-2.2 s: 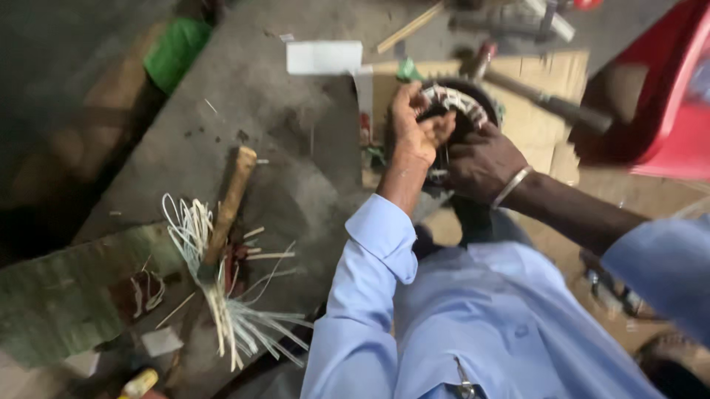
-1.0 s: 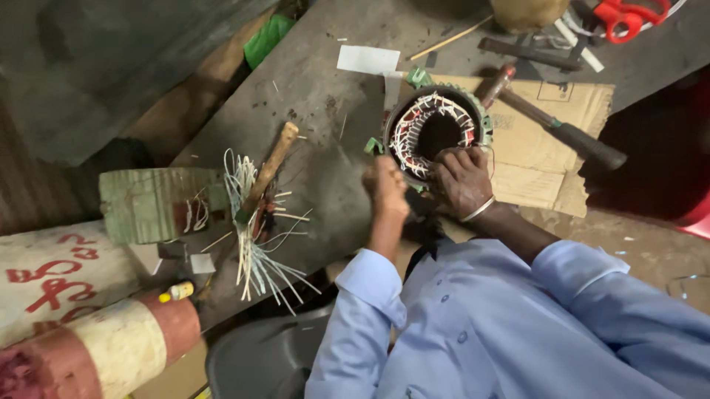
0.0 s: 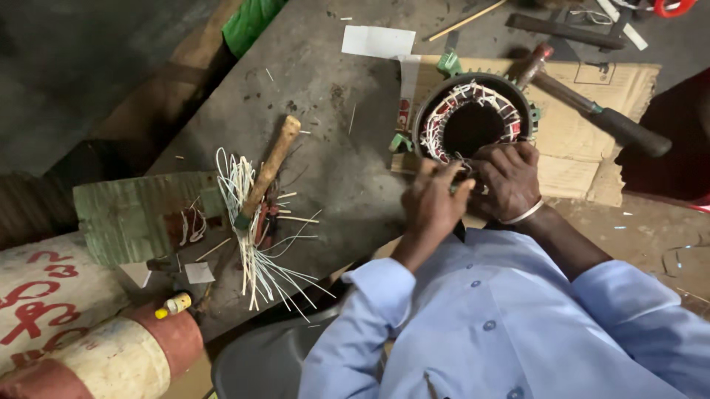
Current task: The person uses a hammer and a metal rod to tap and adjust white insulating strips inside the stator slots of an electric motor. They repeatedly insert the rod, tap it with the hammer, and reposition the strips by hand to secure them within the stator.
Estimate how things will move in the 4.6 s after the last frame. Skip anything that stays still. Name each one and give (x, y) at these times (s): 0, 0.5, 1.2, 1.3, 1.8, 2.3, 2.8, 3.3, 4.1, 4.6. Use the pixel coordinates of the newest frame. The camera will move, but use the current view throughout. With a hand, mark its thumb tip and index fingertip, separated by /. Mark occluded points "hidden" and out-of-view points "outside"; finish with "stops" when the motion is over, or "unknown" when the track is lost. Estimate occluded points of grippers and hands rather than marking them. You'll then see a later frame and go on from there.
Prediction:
green electric motor stator: (472, 124) (470, 131) (478, 129) (478, 129) (464, 127) (463, 127) (470, 130) (487, 127) (474, 123) (469, 122)
white binding cord: (461, 166) (447, 197) (453, 155) (440, 138) (435, 174) (441, 168) (442, 174) (469, 145) (457, 175) (446, 178)
left hand: (466, 181)/(456, 165) (454, 213)/(449, 215) (474, 137)/(459, 140) (453, 140)/(444, 139) (438, 182)/(433, 182) (442, 179)/(433, 171) (457, 203)/(448, 201) (473, 123)/(478, 128) (463, 182)/(457, 181) (448, 179)/(436, 179)
right hand: (468, 194)/(469, 161) (461, 196)/(465, 165) (462, 203)/(458, 169) (462, 201)/(458, 168) (454, 196)/(449, 167) (455, 200)/(448, 165) (450, 196)/(458, 164) (478, 198)/(482, 165) (470, 193)/(470, 163) (464, 193)/(462, 160)

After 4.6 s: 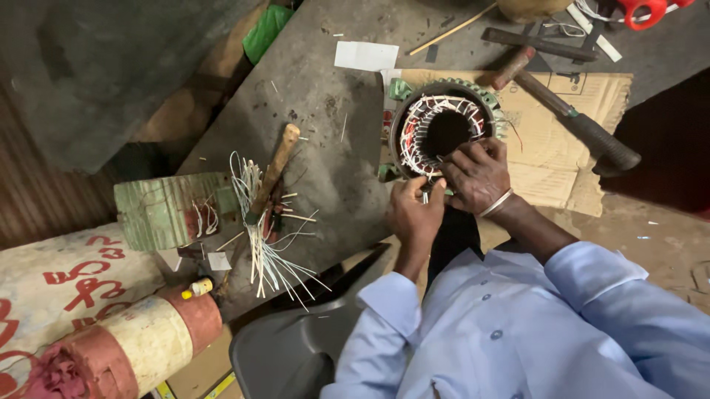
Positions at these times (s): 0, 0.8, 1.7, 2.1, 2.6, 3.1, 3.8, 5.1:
red-headed hammer with black grip: (568, 112) (568, 112) (579, 270) (625, 230) (659, 245) (619, 244) (641, 214) (604, 186)
white binding cord: (430, 183) (427, 190) (446, 199) (448, 197) (447, 197) (449, 172) (445, 163) (443, 171)
left hand: (432, 184)/(422, 184) (427, 213)/(409, 208) (441, 201)/(418, 204) (441, 196)/(420, 201) (442, 196)/(420, 202) (435, 162)/(421, 171) (427, 147)/(413, 158) (443, 170)/(420, 173)
right hand: (448, 198)/(445, 166) (482, 192)/(485, 162) (629, 268)/(636, 285) (603, 267)/(624, 264) (625, 288)/(648, 287) (605, 254)/(622, 258) (620, 211)/(620, 239) (615, 188)/(612, 238)

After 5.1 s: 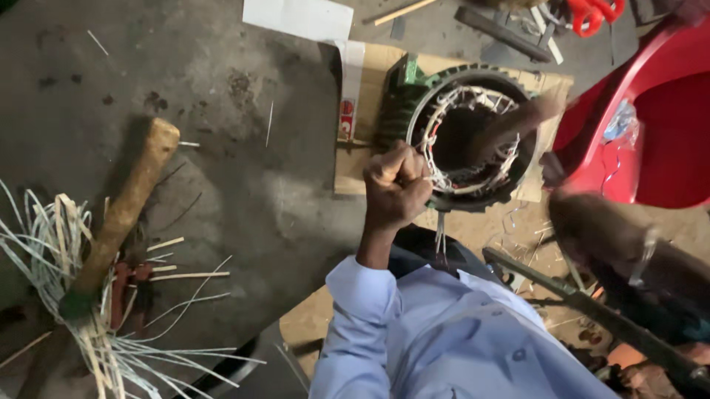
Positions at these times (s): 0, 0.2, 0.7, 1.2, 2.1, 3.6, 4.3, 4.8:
green electric motor stator: (466, 135) (466, 135) (466, 135) (466, 135) (466, 135) (446, 122) stops
red-headed hammer with black grip: (551, 177) (546, 182) (576, 171) (551, 204) (520, 113) (525, 121) stops
white binding cord: (430, 178) (430, 177) (430, 173) (420, 161) (415, 138) (369, 147) (374, 161) (345, 152)
left hand: (427, 176)/(399, 184) (425, 177)/(396, 181) (418, 168)/(389, 173) (411, 159)/(383, 164) (409, 122)/(407, 105) (378, 162)/(369, 166) (372, 170)/(364, 168) (340, 152)/(331, 156)
right hand: (571, 179)/(573, 224) (547, 191)/(557, 229) (585, 174)/(578, 165) (550, 209)/(546, 200) (483, 114)/(488, 105) (394, 182)/(396, 157) (389, 187)/(392, 158) (393, 178)/(386, 156)

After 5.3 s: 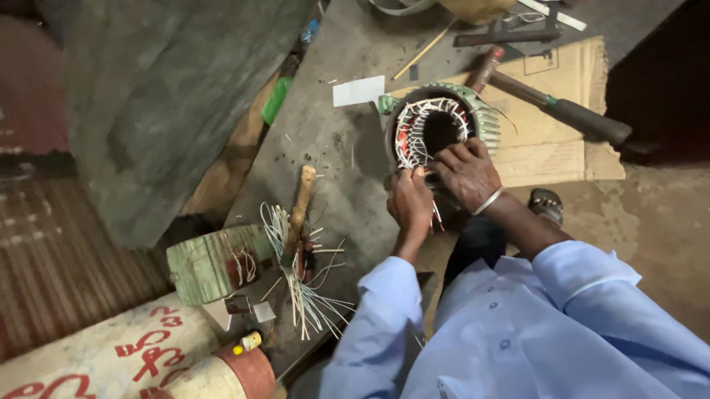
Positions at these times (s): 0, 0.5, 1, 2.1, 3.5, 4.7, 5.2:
red-headed hammer with black grip: (547, 101) (547, 101) (547, 101) (547, 101) (547, 101) (607, 138) (578, 220)
white binding cord: (419, 166) (424, 183) (420, 193) (426, 155) (412, 188) (435, 179) (445, 190)
left hand: (421, 167)/(418, 171) (433, 195)/(423, 192) (437, 238)/(428, 210) (424, 123)/(426, 115) (398, 213)/(394, 211) (432, 210)/(421, 193) (445, 229)/(435, 213)
right hand: (442, 180)/(432, 164) (440, 189)/(433, 169) (432, 178)/(441, 174) (440, 199)/(438, 171) (421, 202)/(436, 164) (621, 153)/(623, 178) (639, 228)/(628, 240)

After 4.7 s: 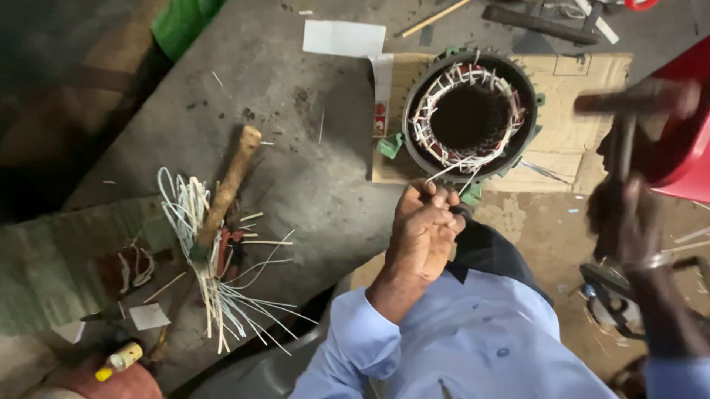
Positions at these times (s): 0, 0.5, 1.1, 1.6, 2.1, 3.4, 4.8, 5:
green electric motor stator: (468, 115) (468, 115) (468, 115) (468, 115) (468, 115) (468, 115) (447, 118) (448, 120)
red-headed hammer with black grip: (621, 161) (555, 230) (582, 233) (616, 187) (657, 206) (565, 92) stops
white binding cord: (453, 177) (454, 190) (481, 190) (481, 187) (476, 183) (448, 149) (404, 169) (419, 182)
left hand: (446, 214)/(430, 191) (452, 237)/(437, 215) (483, 246)/(477, 224) (485, 247)/(480, 231) (482, 236)/(476, 210) (434, 102)/(433, 103) (406, 173)/(394, 168) (397, 186)/(399, 192)
right hand: (623, 177)/(601, 196) (604, 242)/(589, 251) (574, 243)/(580, 250) (615, 220)/(629, 236) (668, 225)/(685, 220) (484, 202)/(483, 171) (429, 195)/(427, 161) (433, 192)/(432, 160)

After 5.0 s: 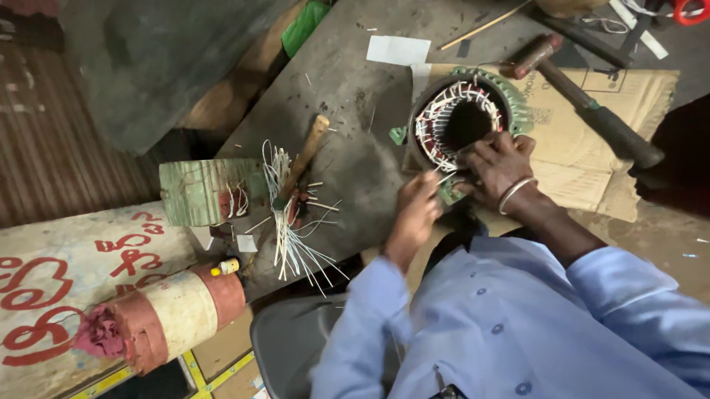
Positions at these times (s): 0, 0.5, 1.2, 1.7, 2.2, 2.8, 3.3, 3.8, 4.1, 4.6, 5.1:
white binding cord: (446, 177) (468, 121) (465, 132) (449, 159) (427, 176) (453, 166) (463, 124) (464, 129) (458, 136) (460, 133) (459, 159)
left hand: (424, 177)/(426, 183) (459, 68)/(459, 75) (467, 167)/(465, 166) (435, 153)/(430, 151) (417, 200)/(414, 197) (453, 199)/(450, 185) (445, 70)/(456, 74) (453, 79)/(441, 91) (464, 166)/(459, 165) (468, 170)/(466, 173) (465, 169)/(451, 160)
right hand: (460, 189)/(465, 160) (467, 202)/(472, 154) (463, 202)/(475, 156) (454, 201)/(469, 154) (447, 204)/(476, 148) (502, 203)/(487, 152) (477, 201)/(478, 155) (478, 196)/(477, 160) (474, 192)/(475, 157) stops

